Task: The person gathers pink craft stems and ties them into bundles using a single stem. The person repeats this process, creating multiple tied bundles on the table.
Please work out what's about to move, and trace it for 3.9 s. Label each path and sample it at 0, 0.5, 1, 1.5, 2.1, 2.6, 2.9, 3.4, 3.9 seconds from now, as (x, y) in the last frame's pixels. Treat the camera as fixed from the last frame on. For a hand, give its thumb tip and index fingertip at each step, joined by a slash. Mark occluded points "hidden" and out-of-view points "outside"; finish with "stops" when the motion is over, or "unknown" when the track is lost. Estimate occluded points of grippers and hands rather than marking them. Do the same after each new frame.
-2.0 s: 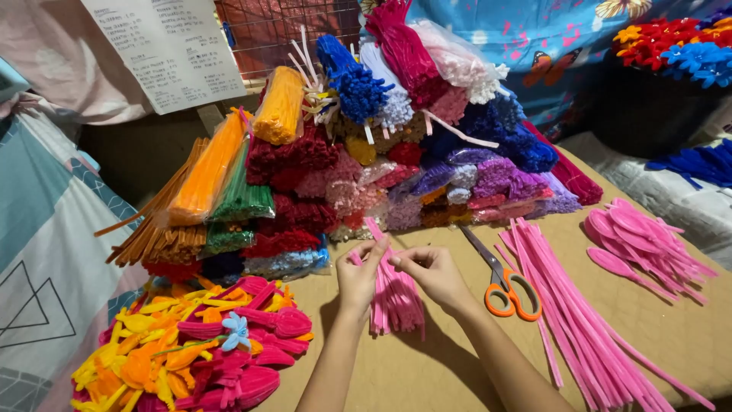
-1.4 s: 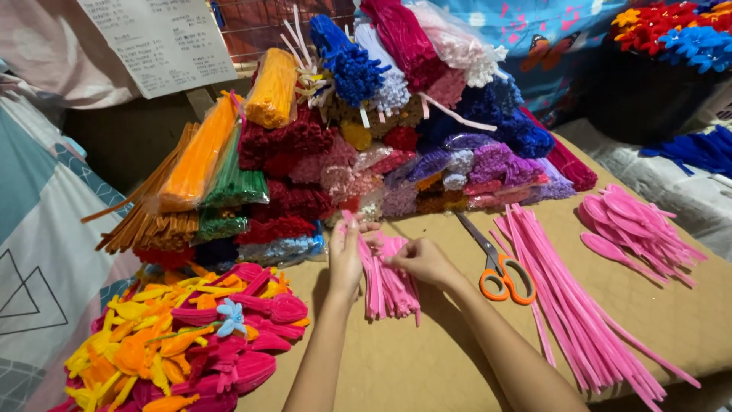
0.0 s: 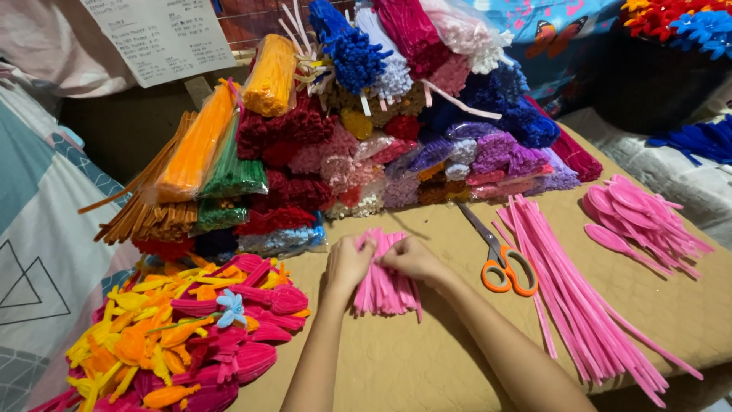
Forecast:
small bunch of pink craft stems: (364, 244) (363, 235) (356, 230) (340, 227) (322, 220) (377, 238) (345, 233) (339, 237) (350, 233)
single pink craft stem: (379, 246) (380, 227) (385, 229) (380, 233) (384, 223) (413, 252) (387, 225) stops
left hand: (375, 241)/(373, 252) (385, 227)/(382, 232) (367, 224)/(369, 229) (372, 212)/(365, 212) (340, 206)/(345, 199) (408, 229)/(405, 226) (367, 214)/(363, 211) (358, 216)/(357, 214) (366, 215)/(362, 211)
right hand: (382, 265)/(386, 271) (397, 254)/(390, 242) (395, 242)/(394, 240) (391, 249)/(390, 241) (425, 214)/(418, 201) (407, 235)/(414, 202) (390, 240)/(395, 226) (391, 241)/(394, 229) (394, 238)/(398, 237)

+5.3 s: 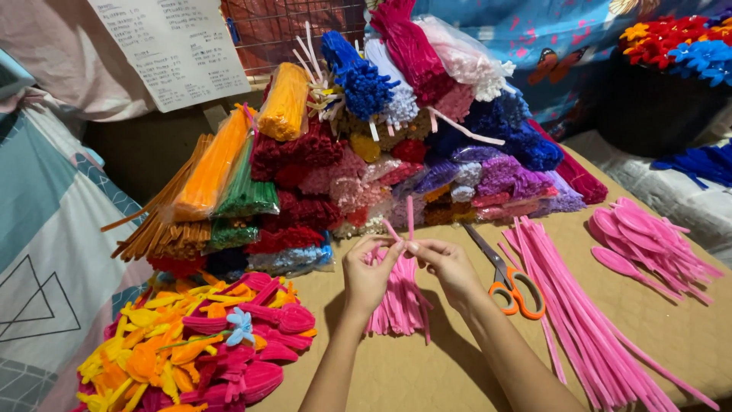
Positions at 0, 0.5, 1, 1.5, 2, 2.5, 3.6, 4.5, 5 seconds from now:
small bunch of pink craft stems: (392, 241) (367, 248) (387, 231) (380, 238) (391, 232) (396, 233) (375, 238) (388, 263) (396, 287)
left hand: (402, 242)/(400, 242) (358, 226)/(362, 200) (368, 240)/(375, 228) (391, 243)/(384, 247) (408, 242)/(402, 244) (385, 239)/(394, 225) (393, 237)/(367, 218) (375, 254)/(368, 224) (419, 305)/(432, 318)
right hand: (408, 247)/(405, 246) (393, 268)/(391, 270) (403, 247)/(401, 246) (394, 256)/(392, 252) (399, 249)/(397, 245) (409, 250)/(406, 249) (398, 249)/(396, 250) (413, 259)/(414, 260) (407, 278)/(411, 272)

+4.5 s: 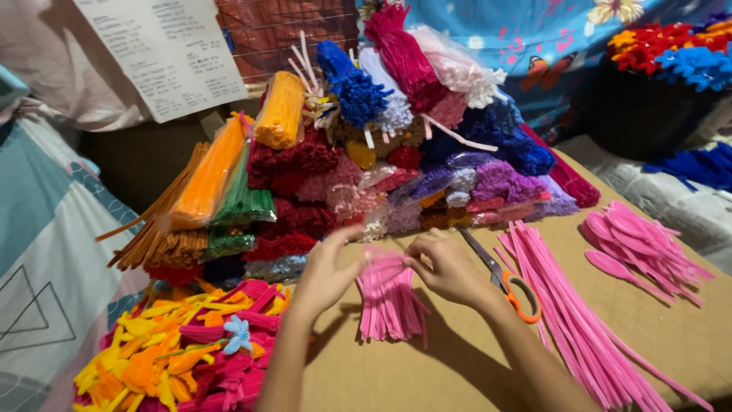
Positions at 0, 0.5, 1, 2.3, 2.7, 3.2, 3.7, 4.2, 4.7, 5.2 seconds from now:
small bunch of pink craft stems: (384, 268) (393, 292) (375, 267) (304, 261) (283, 264) (369, 271) (368, 274) (316, 270) stops
long pink craft stem: hidden hidden (522, 251) (348, 258) (366, 240) (390, 244) (379, 254) (348, 259) stops
left hand: (372, 259)/(364, 230) (415, 310)/(429, 322) (390, 257)/(401, 278) (308, 241)/(319, 227) (282, 244)/(291, 230) (380, 262)/(387, 252) (387, 261)/(394, 250) (320, 252)/(326, 238) (310, 256)/(315, 240) (313, 250)/(319, 235)
right hand: (409, 263)/(411, 265) (404, 283)/(407, 277) (528, 260)/(530, 263) (386, 279)/(382, 277) (440, 233)/(438, 230) (394, 255)/(400, 243) (389, 272)/(398, 255) (370, 291)/(375, 267) (373, 282)/(378, 264) (376, 280)/(377, 273)

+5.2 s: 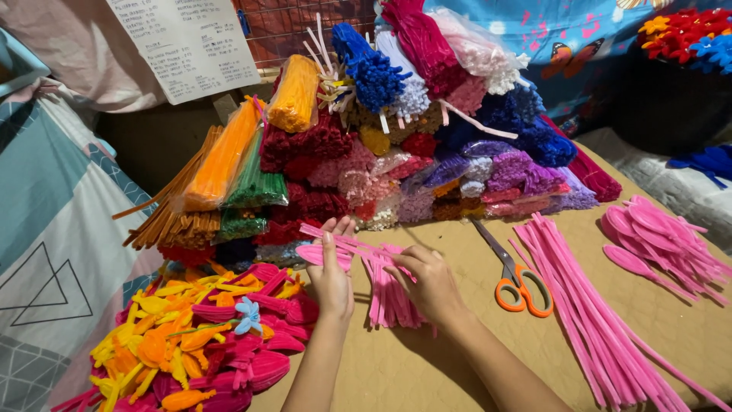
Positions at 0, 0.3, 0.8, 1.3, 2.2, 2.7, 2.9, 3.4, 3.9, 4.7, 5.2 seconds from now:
small bunch of pink craft stems: (323, 255) (327, 249) (390, 269) (376, 280) (386, 290) (384, 302) (386, 300) (392, 302) (394, 304) (388, 320) (379, 323)
long pink craft stem: (358, 245) (359, 249) (411, 223) (391, 217) (447, 368) (419, 353) (415, 358) (416, 362) (464, 313) (419, 315) (487, 284)
left hand: (326, 236)/(332, 221) (335, 230)/(344, 219) (413, 281)/(410, 283) (389, 265)/(406, 258) (391, 283)/(404, 277) (397, 313)/(405, 316) (398, 304)/(399, 316) (405, 294)/(402, 313) (396, 309)/(398, 320) (398, 331)/(398, 355) (393, 325)/(395, 320)
right hand: (387, 268)/(389, 261) (388, 283)/(389, 275) (399, 250)/(399, 249) (413, 254)/(405, 250) (398, 309)/(403, 324) (393, 291)/(392, 275) (395, 288)/(394, 286) (393, 275)/(392, 272) (488, 201)/(492, 191) (402, 316)/(401, 316) (409, 314)/(415, 316)

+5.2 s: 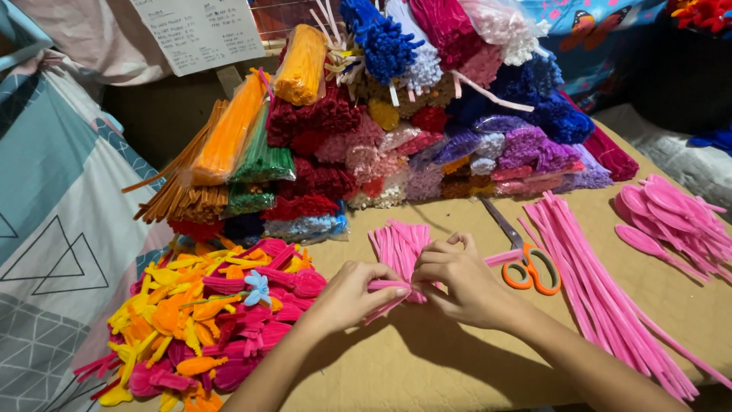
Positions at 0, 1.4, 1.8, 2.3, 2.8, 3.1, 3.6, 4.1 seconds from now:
small bunch of pink craft stems: (388, 295) (367, 298) (379, 325) (383, 300) (383, 299) (392, 300) (391, 281) (407, 278)
long pink craft stem: (498, 259) (456, 285) (461, 333) (411, 245) (448, 330) (414, 256) (370, 221) (498, 253)
left hand: (402, 298)/(404, 292) (378, 272)/(383, 277) (398, 306)/(397, 312) (406, 301)/(400, 303) (406, 298)/(400, 297) (409, 298)/(403, 295) (413, 278)/(404, 263) (407, 295)/(409, 274)
right hand: (418, 287)/(423, 290) (427, 287)/(422, 289) (420, 315)/(406, 304) (409, 294)/(418, 306) (417, 296)/(407, 288) (415, 294)/(416, 290) (419, 266)/(419, 265) (416, 273)/(422, 269)

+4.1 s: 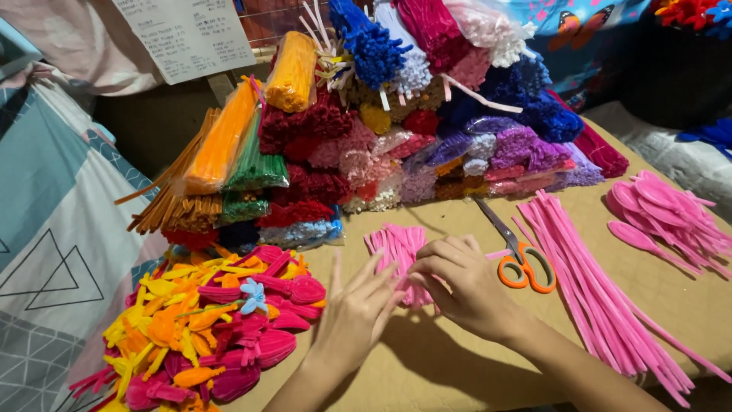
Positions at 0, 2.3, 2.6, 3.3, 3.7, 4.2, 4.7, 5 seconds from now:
small bunch of pink craft stems: (403, 283) (404, 293) (402, 268) (374, 249) (378, 250) (383, 256) (372, 250) (368, 249)
left hand: (403, 299)/(404, 278) (424, 291)/(449, 285) (407, 250)/(432, 239) (396, 235)/(402, 203) (395, 237)/(408, 209) (402, 239)/(421, 218) (388, 234)/(400, 206) (384, 233)/(395, 204)

